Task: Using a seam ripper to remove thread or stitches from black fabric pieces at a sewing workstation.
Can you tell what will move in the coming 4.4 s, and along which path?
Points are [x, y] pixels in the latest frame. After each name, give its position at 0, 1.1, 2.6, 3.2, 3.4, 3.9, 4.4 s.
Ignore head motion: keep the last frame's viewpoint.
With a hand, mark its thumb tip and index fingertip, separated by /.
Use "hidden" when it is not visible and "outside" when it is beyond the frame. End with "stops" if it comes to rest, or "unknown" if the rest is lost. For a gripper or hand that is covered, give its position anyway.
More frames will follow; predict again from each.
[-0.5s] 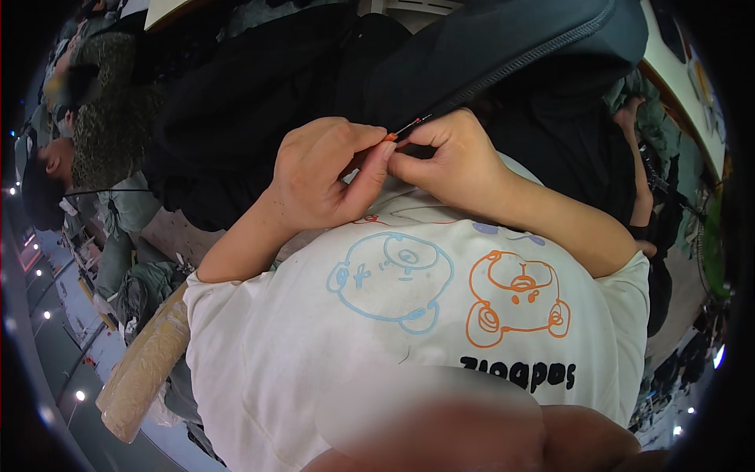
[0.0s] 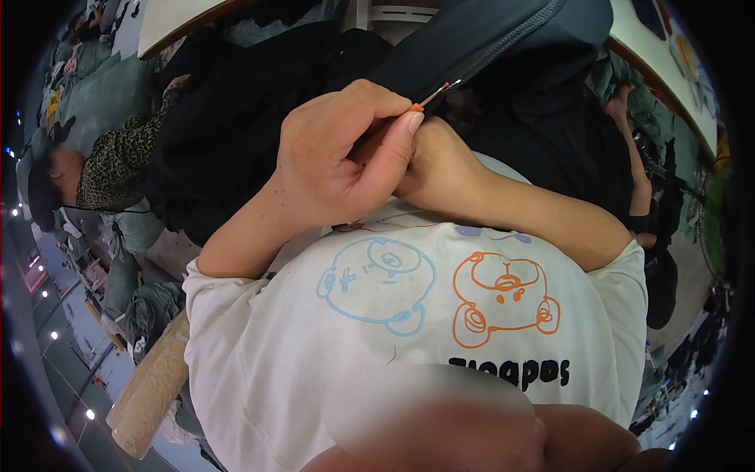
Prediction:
orange-handled seam ripper: [416, 109] [474, 71] [531, 9] [535, 0] [534, 8] [551, 14] [568, 2]
black fabric garment: [490, 59] [497, 48] [515, 29] [516, 23] [521, 24] [526, 30] [527, 31]
left hand: [403, 121]/[410, 112] [459, 88]/[464, 77] [522, 26]/[520, 29] [519, 17]/[527, 3] [515, 27]/[530, 0] [539, 32]/[548, 6] [559, 19]/outside
right hand: [369, 175]/[368, 167] [353, 176]/[349, 167] [374, 159]/[364, 147] [377, 152]/[358, 130] [383, 152]/[363, 131] [376, 173]/[364, 161] [367, 180]/[375, 177]

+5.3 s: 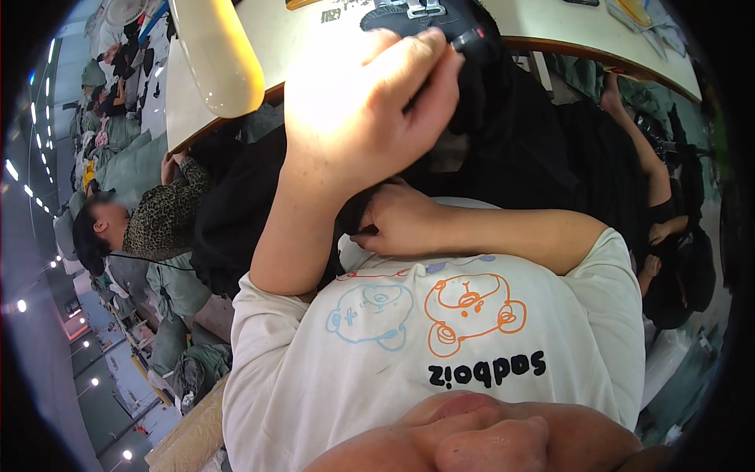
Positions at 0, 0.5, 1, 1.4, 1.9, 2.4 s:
orange-handled seam ripper: [453, 45] [417, 169] [353, 145] [335, 93] hidden hidden
black fabric garment: [472, 77] [443, 125] [435, 176] [420, 98] [410, 80] [403, 77]
left hand: [440, 64]/[444, 45] [426, 183]/[429, 176] [393, 162]/[386, 156] [369, 24]/[364, 22] [384, 4]/[366, 18] [366, 23]/[342, 22]
right hand: [363, 243]/[366, 237] [494, 217]/[497, 218] [479, 116]/[488, 129] [474, 40]/[489, 53] [462, 66]/[487, 79] [451, 89]/[471, 94]

